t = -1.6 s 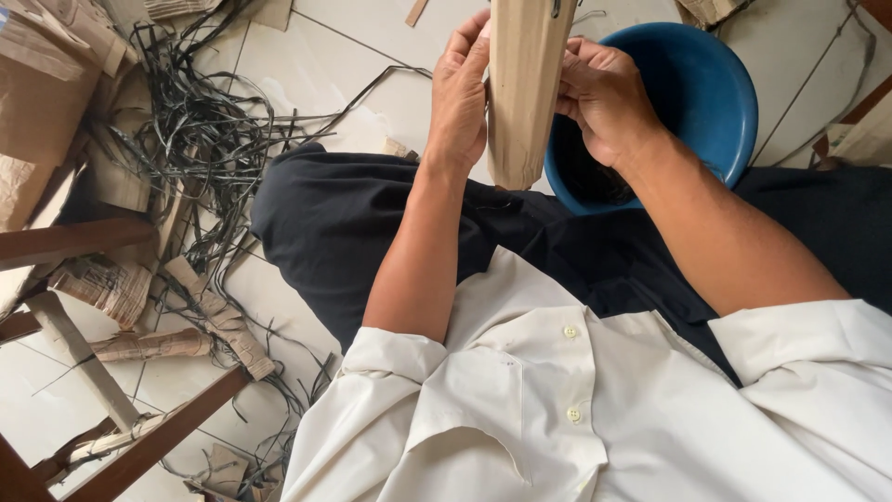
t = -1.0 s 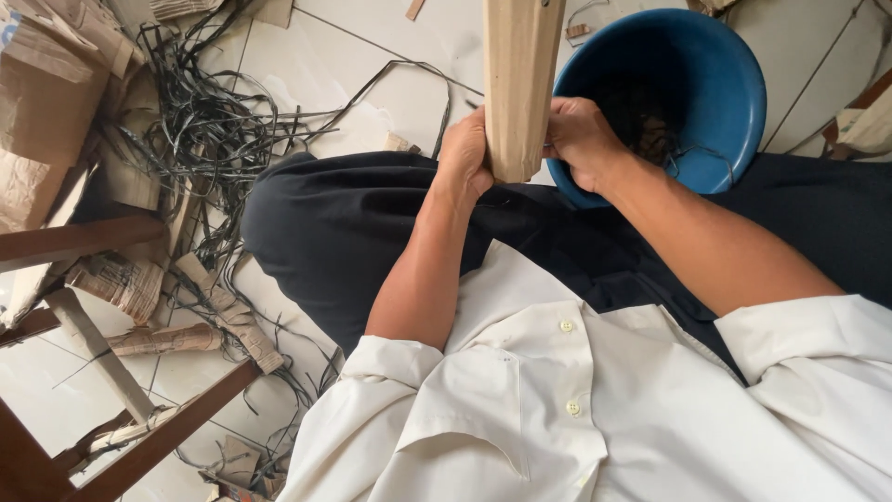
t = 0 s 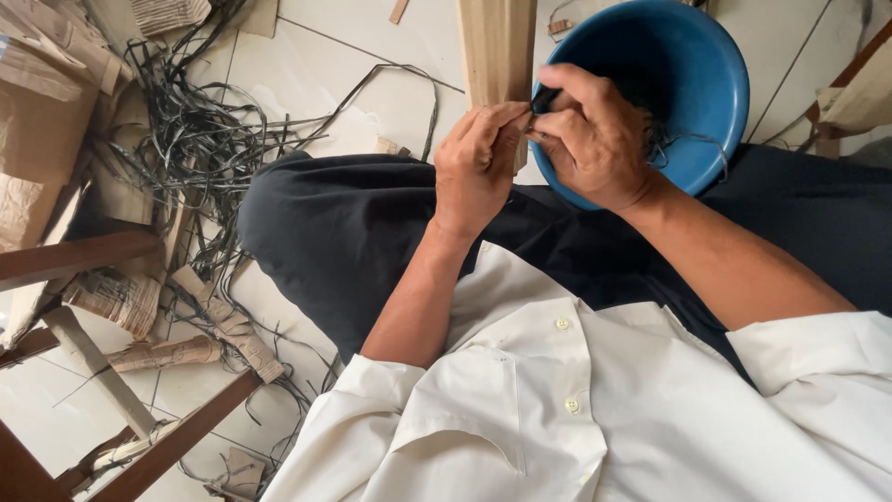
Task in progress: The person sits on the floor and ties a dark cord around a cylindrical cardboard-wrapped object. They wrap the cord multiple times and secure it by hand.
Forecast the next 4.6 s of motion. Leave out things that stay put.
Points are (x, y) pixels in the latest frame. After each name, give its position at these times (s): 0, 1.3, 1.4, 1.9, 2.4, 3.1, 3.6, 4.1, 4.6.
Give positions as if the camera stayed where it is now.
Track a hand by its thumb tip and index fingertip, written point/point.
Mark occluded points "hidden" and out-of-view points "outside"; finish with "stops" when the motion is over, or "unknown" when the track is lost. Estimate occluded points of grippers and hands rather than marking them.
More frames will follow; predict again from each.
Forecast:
dark cord: (538, 106) (529, 101) (528, 96) (530, 99) (527, 119) (517, 115) (508, 119) (516, 118) (508, 125)
left hand: (519, 118)/(524, 112) (505, 125)/(498, 103) (506, 125)/(499, 101) (501, 117)/(508, 107) (509, 132)/(516, 101) (512, 130)/(511, 116) (512, 137)/(513, 129) (497, 136)/(506, 140) (475, 134)/(484, 139)
right hand: (527, 126)/(534, 118) (535, 110)/(544, 75) (531, 109)/(535, 88) (546, 107)/(549, 113) (535, 114)/(528, 114) (531, 114)/(522, 107) (532, 111)/(536, 121) (534, 113)/(544, 119) (516, 142)/(531, 165)

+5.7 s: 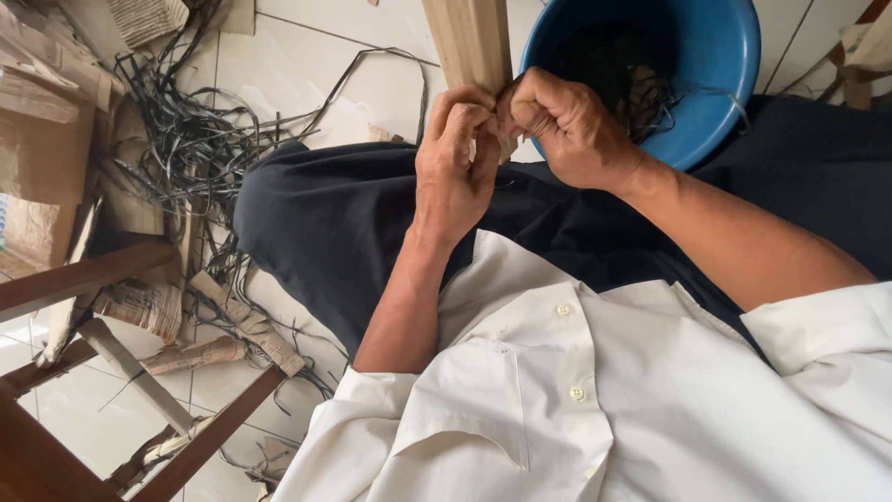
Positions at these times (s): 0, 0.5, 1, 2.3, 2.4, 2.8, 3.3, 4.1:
dark cord: (500, 98) (504, 98) (511, 110) (517, 94) (515, 87) (527, 86) (527, 111) (523, 93)
left hand: (477, 130)/(487, 129) (483, 123)/(484, 133) (499, 120)/(496, 118) (496, 112)/(513, 108) (499, 106)/(521, 99) (506, 105)/(522, 104) (510, 101)/(520, 107) (517, 105)/(521, 104)
right hand: (513, 110)/(517, 129) (518, 101)/(523, 127) (540, 109)/(541, 132) (529, 90)/(534, 104) (519, 84)/(526, 100) (527, 70)/(539, 98) (536, 114)/(541, 132) (526, 100)/(525, 103)

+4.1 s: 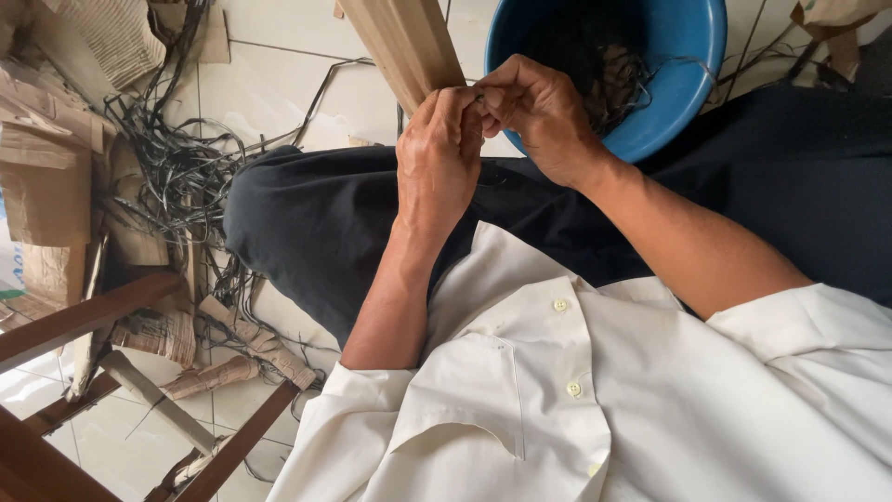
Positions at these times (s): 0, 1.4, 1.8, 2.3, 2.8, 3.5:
cardboard-wrapped cylindrical object: (413, 56) (408, 51) (408, 55) (408, 56) (408, 60) (419, 73)
dark cord: (477, 92) (469, 84) (461, 77) (463, 85) (458, 90) (462, 106)
left hand: (472, 105)/(476, 103) (456, 98)/(455, 97) (469, 116)/(454, 84) (464, 119)/(451, 86) (455, 120)/(447, 97) (446, 117)/(454, 117)
right hand: (481, 98)/(481, 101) (487, 107)/(475, 100) (488, 103)/(476, 100) (481, 105)/(475, 106) (476, 95)/(473, 107) (471, 100)/(466, 112)

